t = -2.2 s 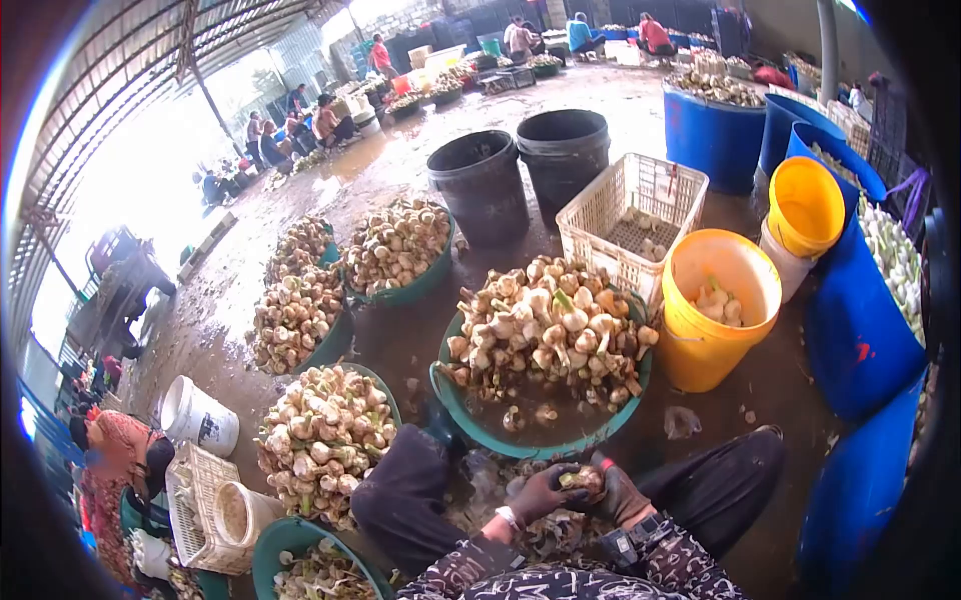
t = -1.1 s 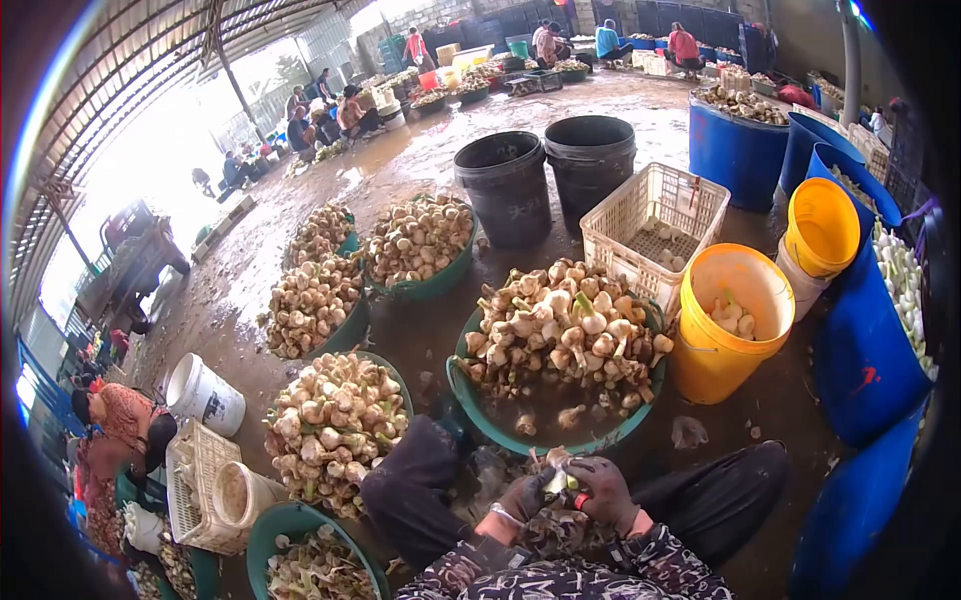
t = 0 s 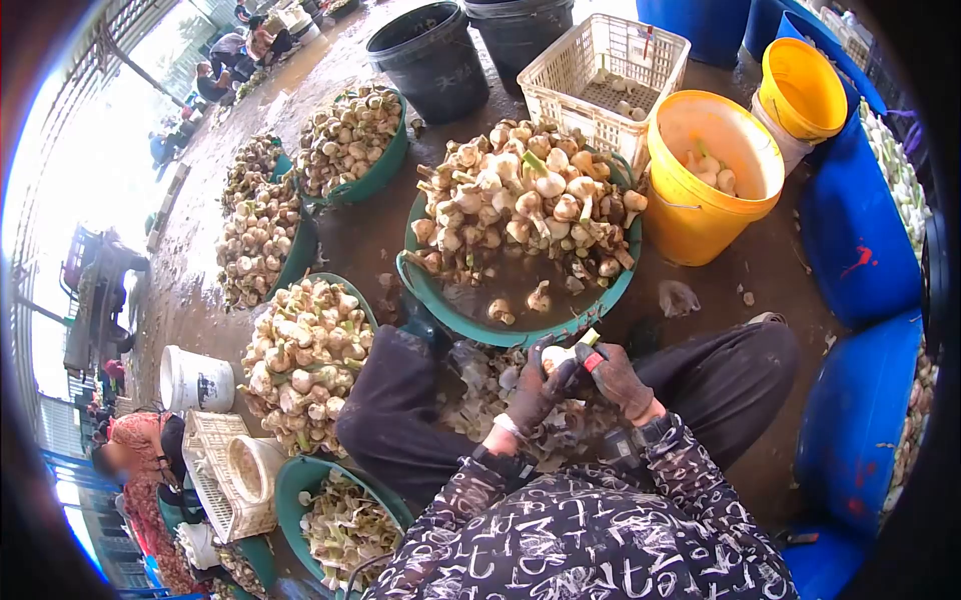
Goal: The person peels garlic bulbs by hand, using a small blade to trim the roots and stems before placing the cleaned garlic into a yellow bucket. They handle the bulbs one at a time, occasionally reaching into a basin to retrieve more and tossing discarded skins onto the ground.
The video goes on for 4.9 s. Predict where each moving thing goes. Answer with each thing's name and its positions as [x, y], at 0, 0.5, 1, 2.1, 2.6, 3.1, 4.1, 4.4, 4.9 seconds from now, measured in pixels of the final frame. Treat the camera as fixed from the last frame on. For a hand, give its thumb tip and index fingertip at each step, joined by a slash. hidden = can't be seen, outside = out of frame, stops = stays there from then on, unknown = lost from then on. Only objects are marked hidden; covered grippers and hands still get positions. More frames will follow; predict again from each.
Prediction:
small red-handled knife: [589, 358] [597, 352] [607, 345] [615, 338] hidden hidden [603, 333] [586, 345] [601, 354]
garlic bulb: [559, 358] [559, 380] [580, 352] [582, 356] [603, 359] [595, 365] [733, 120] [718, 160] [718, 160]
garlic bulb: [500, 312] [500, 312] [500, 312] [500, 312] [500, 312] [500, 312] [546, 340] [561, 349] [570, 354]
left hand: [576, 367]/[557, 340] [547, 365]/[567, 358] [556, 406]/[555, 398] [566, 388]/[562, 371] [545, 408]/[542, 407] [549, 389]/[561, 375] [538, 316]/[523, 305] [574, 355]/[571, 335] [577, 371]/[572, 342]
right hand: [578, 351]/[578, 358] [586, 344]/[568, 340] [597, 337]/[588, 330] [609, 332]/[590, 336] [591, 362]/[585, 353] [597, 362]/[582, 356] [597, 317]/[584, 326] [579, 337]/[578, 340] [593, 345]/[574, 359]

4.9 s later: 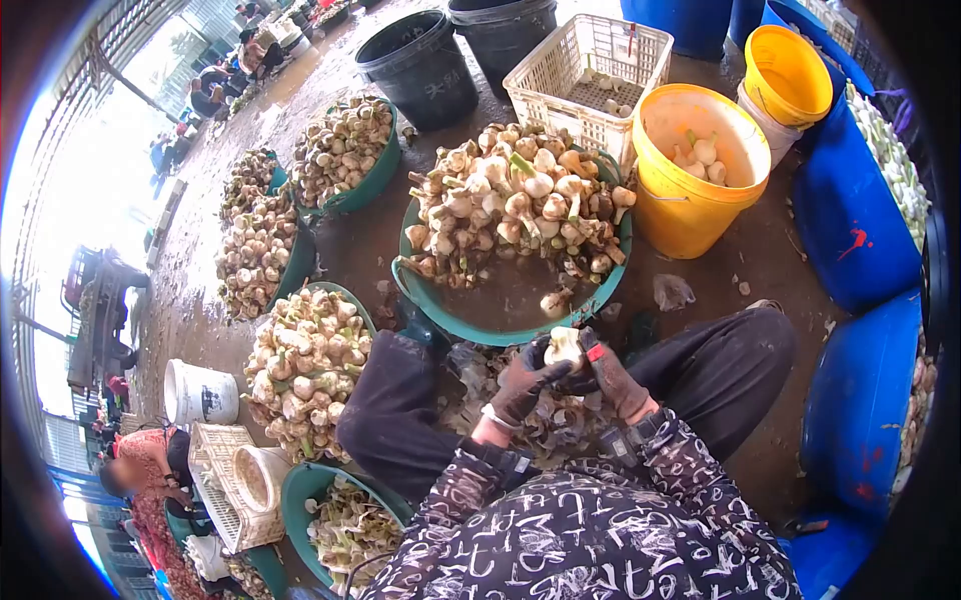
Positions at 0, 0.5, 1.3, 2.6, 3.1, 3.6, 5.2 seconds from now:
small red-handled knife: [593, 348] [587, 376] [616, 332] [582, 351] [594, 350] [571, 390] [614, 321]
garlic bulb: [563, 349] [562, 360] [592, 344] hidden hidden hidden hidden
garlic bulb: [554, 304] [554, 304] [554, 304] [554, 350] [584, 374] [547, 360] [587, 330]
left hand: [570, 365]/[564, 337] [549, 354]/[554, 351] [549, 437]/[550, 421] [572, 367]/[563, 335] [573, 376]/[569, 355] [532, 351]/[543, 351] [558, 353]/[558, 352]
right hand: [585, 339]/[567, 353] [571, 368]/[563, 344] [608, 319]/[590, 325] [572, 346]/[581, 348] [585, 345]/[566, 365] [568, 380]/[552, 357] [598, 306]/[580, 316]

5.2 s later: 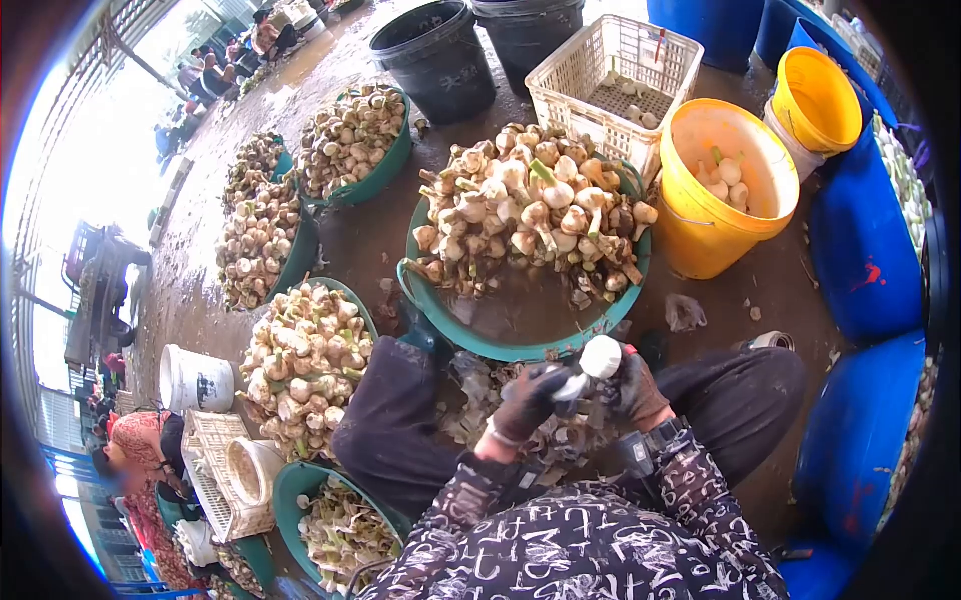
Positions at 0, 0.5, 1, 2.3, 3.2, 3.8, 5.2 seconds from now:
small red-handled knife: [629, 351] [685, 287] [608, 328] [604, 382] [597, 408] [636, 357] [604, 374]
garlic bulb: [601, 357] [697, 98] [716, 160] hidden hidden hidden hidden
garlic bulb: hidden hidden [512, 289] [576, 384] [564, 385] [603, 362] [583, 393]
left hand: [570, 383]/[569, 380] [500, 299]/[492, 290] [510, 299]/[519, 296] [565, 396]/[564, 368] [538, 368]/[554, 359] [512, 422]/[519, 404] [562, 401]/[560, 399]
right hand: [615, 335]/[595, 342] [685, 265]/[649, 272] [601, 313]/[585, 329] [592, 371]/[581, 380] [586, 397]/[577, 365] [628, 350]/[610, 346] [593, 371]/[576, 370]

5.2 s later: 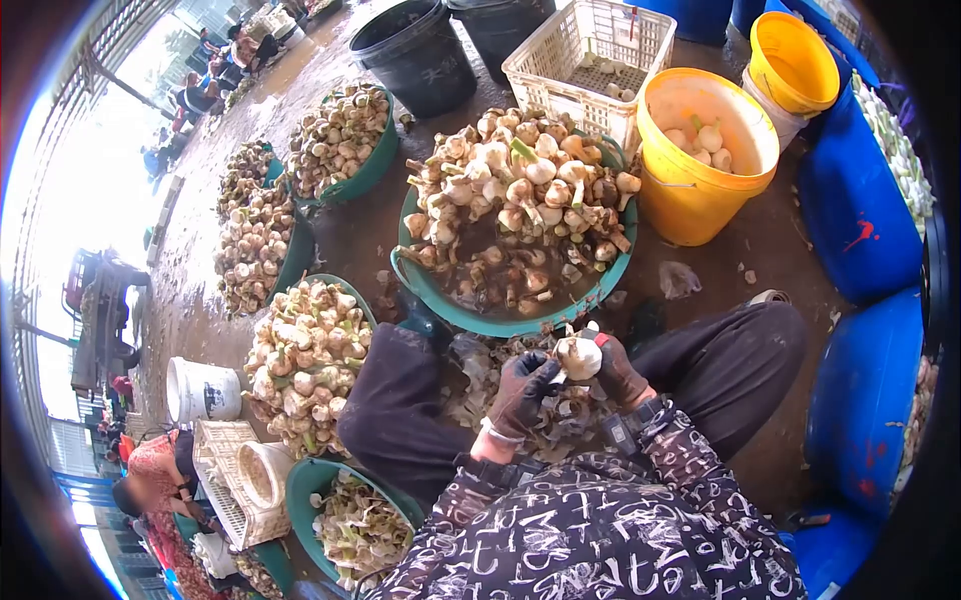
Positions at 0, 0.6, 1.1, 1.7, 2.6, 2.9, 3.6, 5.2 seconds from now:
small red-handled knife: [599, 339] [602, 335] [620, 309] [589, 339] [597, 377] [570, 386] [605, 324] [597, 341]
garlic bulb: [578, 357] [575, 352] [729, 128] [710, 136] hidden hidden hidden hidden
garlic bulb: hidden hidden [544, 296] [561, 342] [566, 366] [544, 358] [581, 333] hidden
left hand: [557, 366]/[556, 365] [547, 341]/[525, 328] [542, 291]/[544, 289] [574, 352]/[564, 323] [549, 355]/[556, 353] [539, 355]/[546, 348] [518, 367]/[499, 361] [578, 366]/[559, 332]
right hand: [588, 337]/[570, 337] [592, 331]/[571, 332] [619, 302]/[612, 299] [579, 329]/[583, 336] [576, 376]/[563, 346] [573, 375]/[560, 359] [597, 313]/[589, 322] [584, 335]/[576, 348]

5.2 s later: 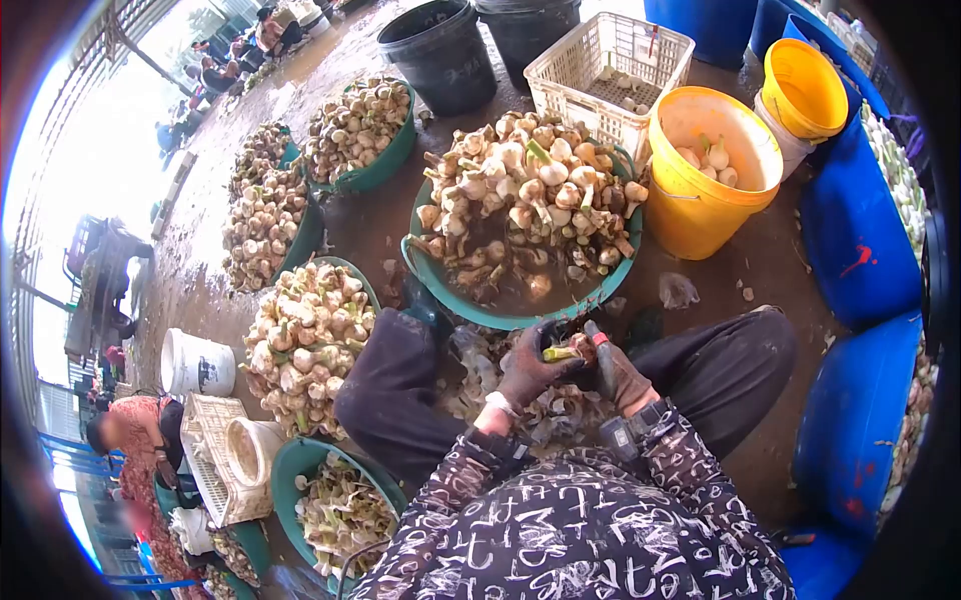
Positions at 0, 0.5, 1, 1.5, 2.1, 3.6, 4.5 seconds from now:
small red-handled knife: [596, 336] [592, 366] [567, 368] [634, 325] [623, 321] [600, 324] [565, 372]
garlic bulb: [575, 351] [554, 343] [546, 350] [612, 325] [597, 324] hidden hidden
garlic bulb: [539, 285] [539, 285] [539, 285] [539, 285] [539, 285] [582, 340] [545, 343]
left hand: [576, 358]/[561, 324] [545, 346]/[554, 334] [544, 342]/[548, 342] [456, 350]/[464, 349] [564, 322]/[570, 325] [570, 355]/[549, 304] [533, 336]/[540, 330]
right hand: [584, 329]/[576, 341] [577, 356]/[562, 335] [559, 362]/[560, 346] [628, 311]/[609, 318] [620, 310]/[602, 314] [590, 318]/[568, 328] [563, 372]/[550, 346]

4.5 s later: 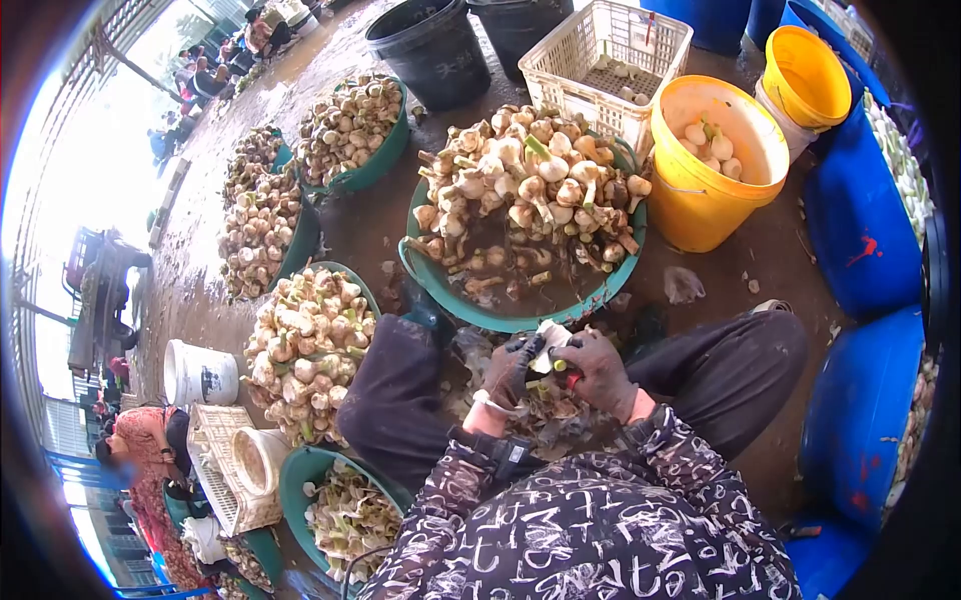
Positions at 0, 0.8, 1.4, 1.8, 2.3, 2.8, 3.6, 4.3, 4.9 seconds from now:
small red-handled knife: [572, 378] [647, 303] [600, 297] [630, 301] [621, 298] [606, 303] [599, 327] [582, 372] [620, 330]
garlic bulb: [551, 348] [616, 302] hidden hidden hidden hidden hidden hidden hidden
garlic bulb: hidden hidden hidden hidden [575, 285] [570, 297] [564, 325] [561, 372] [590, 337]
left hand: [538, 341]/[545, 335] [491, 359]/[494, 361] [551, 307]/[548, 299] [588, 285]/[575, 279] [568, 296]/[574, 289] [584, 309]/[568, 296] [568, 349]/[564, 328] [549, 348]/[561, 352] [497, 359]/[513, 349]
right hand: [570, 378]/[556, 352] [640, 292]/[627, 296] [592, 288]/[598, 306] [626, 290]/[608, 305] [616, 285]/[600, 304] [601, 292]/[606, 305] [586, 320]/[568, 323] [553, 370]/[535, 357] [616, 321]/[594, 325]

